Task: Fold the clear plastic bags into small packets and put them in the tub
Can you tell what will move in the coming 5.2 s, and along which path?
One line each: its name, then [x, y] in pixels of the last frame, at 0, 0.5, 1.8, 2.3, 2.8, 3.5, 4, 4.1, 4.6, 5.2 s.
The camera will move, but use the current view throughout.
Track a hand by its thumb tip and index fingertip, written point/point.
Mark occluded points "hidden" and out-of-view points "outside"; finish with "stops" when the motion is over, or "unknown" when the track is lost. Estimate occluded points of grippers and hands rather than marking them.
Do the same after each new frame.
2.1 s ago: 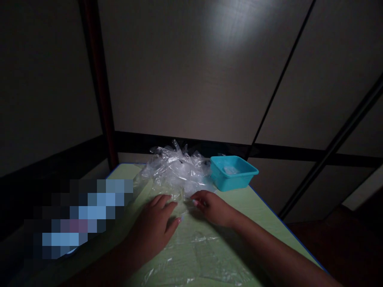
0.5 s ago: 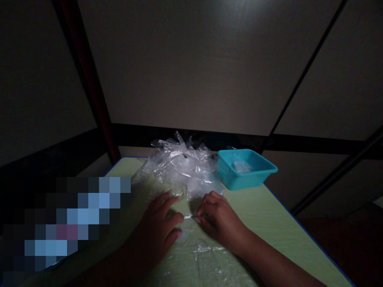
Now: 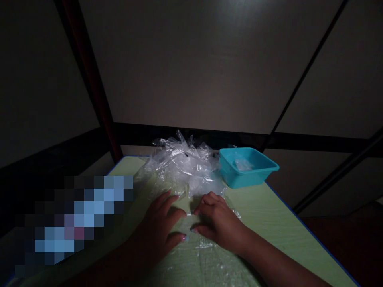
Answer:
clear plastic bag: [193, 253] [192, 255] [192, 228] [194, 235] [193, 236] [194, 245] [189, 242] [188, 242] [190, 240] [192, 239]
left hand: [178, 233]/[184, 219] [179, 238]/[186, 215] [168, 210]/[166, 203] [164, 213]/[164, 215] [163, 206]/[163, 197] [177, 286]/[186, 212] [173, 286]/[185, 214] [172, 284]/[185, 214] outside/[185, 214] outside/[194, 215]
right hand: [195, 233]/[194, 217] [200, 220]/[198, 213] [221, 213]/[220, 215] [226, 210]/[225, 210] [226, 213]/[224, 214] [222, 244]/[209, 229] outside outside unknown

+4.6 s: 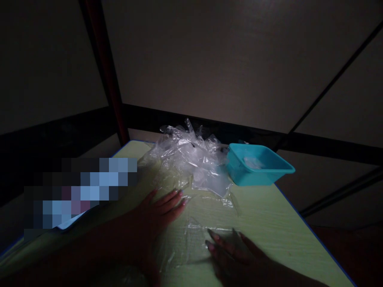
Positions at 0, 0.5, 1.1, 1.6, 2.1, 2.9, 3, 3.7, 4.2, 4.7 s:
clear plastic bag: [190, 230] [192, 228] [197, 222] [195, 233] [191, 234] [194, 227] [194, 227] [194, 226] stops
left hand: [164, 279]/[187, 203] [183, 277]/[198, 206] [173, 237]/[196, 219] [173, 243]/[189, 240] [171, 226]/[183, 215] [168, 220]/[170, 226] [168, 219]/[172, 222] [164, 205]/[170, 200] [163, 197]/[168, 194] [181, 236]/[189, 208]

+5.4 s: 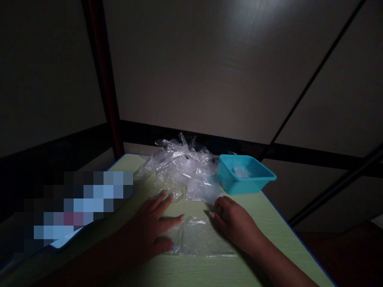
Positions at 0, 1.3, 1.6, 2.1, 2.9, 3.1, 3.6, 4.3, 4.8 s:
clear plastic bag: [189, 237] [193, 250] [193, 252] [192, 254] [191, 254] [191, 252] [194, 254] [195, 233] [193, 232]
left hand: [172, 248]/[183, 218] [176, 267]/[186, 227] [176, 269]/[188, 227] [178, 274]/[187, 228] [179, 271]/[189, 228] [179, 268]/[191, 224] outside/[199, 254] [177, 278]/[194, 243] outside/[197, 245]
right hand: [214, 214]/[215, 212] [202, 234]/[202, 229] [201, 237]/[205, 232] [200, 241]/[204, 237] [206, 235]/[208, 237] [205, 237]/[207, 239] [218, 217]/[224, 225] [216, 241]/[225, 243] [201, 237]/[198, 214]

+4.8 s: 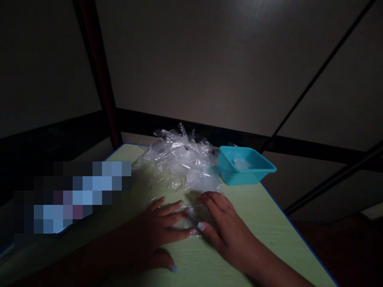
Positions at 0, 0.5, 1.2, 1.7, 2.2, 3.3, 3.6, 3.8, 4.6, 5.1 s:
clear plastic bag: [191, 221] [186, 219] [188, 216] [194, 215] [195, 213] stops
left hand: [175, 274]/[195, 233] [167, 206]/[172, 186] [167, 236]/[161, 222] [165, 234]/[162, 229] [171, 248]/[167, 224] [171, 213]/[166, 218] [168, 205]/[163, 212] [174, 222]/[168, 212] [163, 220]/[156, 220] [156, 219]/[152, 221]
right hand: [200, 225]/[197, 204] [191, 260]/[186, 213] [199, 243]/[196, 204] [195, 245]/[190, 207] [199, 241]/[193, 205] [195, 243]/[190, 205] [196, 246]/[190, 207] [197, 245]/[191, 207] [197, 248]/[189, 210] [197, 249]/[189, 210]

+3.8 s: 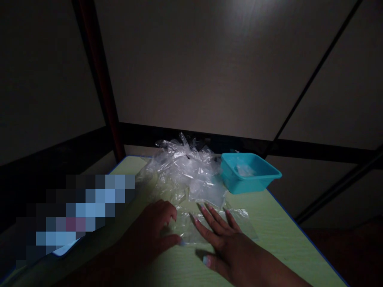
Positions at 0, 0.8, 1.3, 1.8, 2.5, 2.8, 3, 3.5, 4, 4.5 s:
left hand: [179, 237]/[172, 226] [168, 236]/[161, 236] [161, 235]/[156, 238] [173, 233]/[176, 225] [173, 242]/[165, 232] [169, 227]/[164, 226] [168, 226]/[167, 221] [176, 243]/[184, 210] [171, 239]/[180, 207] [171, 238]/[179, 207]
right hand: [204, 263]/[196, 220] [205, 266]/[195, 223] [204, 269]/[194, 224] [204, 268]/[195, 224] [203, 282]/[191, 228] [211, 231]/[201, 212] [220, 213]/[212, 208] [211, 223]/[208, 217] [209, 224]/[208, 219] [208, 221]/[210, 221]

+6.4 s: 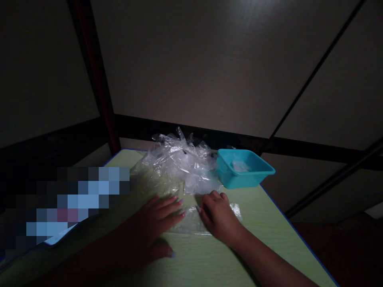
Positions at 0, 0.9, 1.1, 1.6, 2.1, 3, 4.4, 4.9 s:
left hand: [173, 254]/[185, 215] [171, 266]/[188, 228] unknown
right hand: [201, 208]/[203, 211] [202, 208]/[203, 211] [203, 207]/[204, 211] [211, 203]/[211, 206] [193, 237]/[189, 203] [207, 253]/[199, 210] [193, 272]/[182, 219] [193, 273]/[188, 211]

